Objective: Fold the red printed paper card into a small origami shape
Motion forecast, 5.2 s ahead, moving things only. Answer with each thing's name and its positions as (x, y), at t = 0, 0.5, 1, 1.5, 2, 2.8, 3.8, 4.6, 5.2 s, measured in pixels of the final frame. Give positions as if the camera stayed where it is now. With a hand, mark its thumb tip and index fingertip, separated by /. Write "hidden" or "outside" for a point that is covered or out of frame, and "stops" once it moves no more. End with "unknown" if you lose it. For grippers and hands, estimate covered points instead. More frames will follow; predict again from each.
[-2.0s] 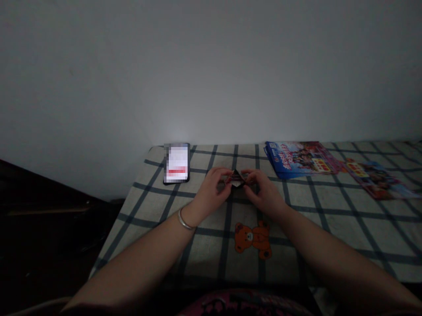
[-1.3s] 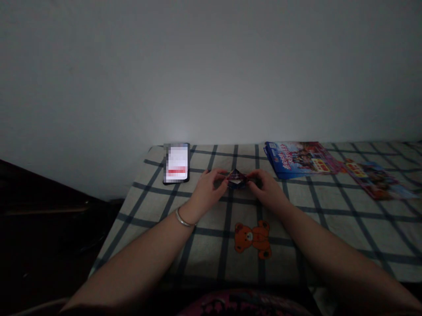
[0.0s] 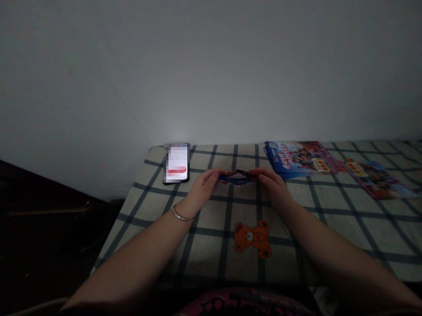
folded printed paper card: (237, 178) (237, 178) (239, 176) (239, 183) (239, 184) (240, 186) (238, 186) (237, 186) (237, 189)
left hand: (219, 172)/(225, 174) (220, 173)/(227, 174) (230, 183)/(233, 171) (232, 185)/(234, 175) (233, 187)/(235, 178) (224, 184)/(238, 178) (232, 191)/(230, 185) (231, 190)/(235, 177) (233, 190)/(236, 188)
right hand: (257, 176)/(251, 173) (255, 175)/(249, 174) (249, 184)/(244, 170) (243, 186)/(240, 184) (244, 186)/(241, 187) (242, 196)/(236, 180) (243, 195)/(239, 183) (242, 190)/(238, 181) (243, 191)/(241, 192)

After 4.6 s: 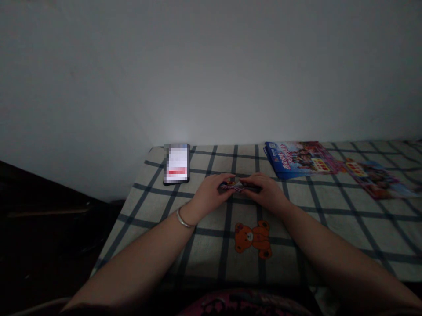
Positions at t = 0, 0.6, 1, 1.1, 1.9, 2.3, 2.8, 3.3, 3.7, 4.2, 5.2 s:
left hand: (232, 190)/(235, 178) (233, 190)/(236, 189) (236, 193)/(235, 192) (235, 192)/(234, 192) (237, 197)/(231, 193) (233, 196)/(229, 194) (227, 186)/(227, 186) (223, 177)/(223, 178) (232, 191)/(231, 181) (234, 191)/(234, 191) (232, 189)/(232, 187)
right hand: (243, 190)/(238, 181) (243, 191)/(242, 192) (240, 195)/(238, 194) (239, 196)/(238, 193) (239, 195)/(246, 197) (241, 198)/(250, 199) (249, 186)/(257, 191) (252, 180)/(260, 190) (248, 185)/(250, 190) (238, 195)/(239, 195) (245, 188)/(243, 188)

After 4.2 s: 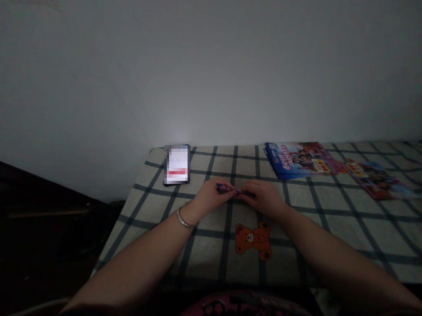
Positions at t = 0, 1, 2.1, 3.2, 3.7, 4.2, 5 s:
left hand: (235, 192)/(234, 191) (232, 190)/(232, 187) (227, 186)/(229, 173) (224, 187)/(232, 185) (228, 190)/(237, 190) stops
right hand: (238, 195)/(239, 196) (245, 189)/(243, 189) (244, 190)/(239, 176) (243, 192)/(243, 191) (246, 192)/(240, 190) stops

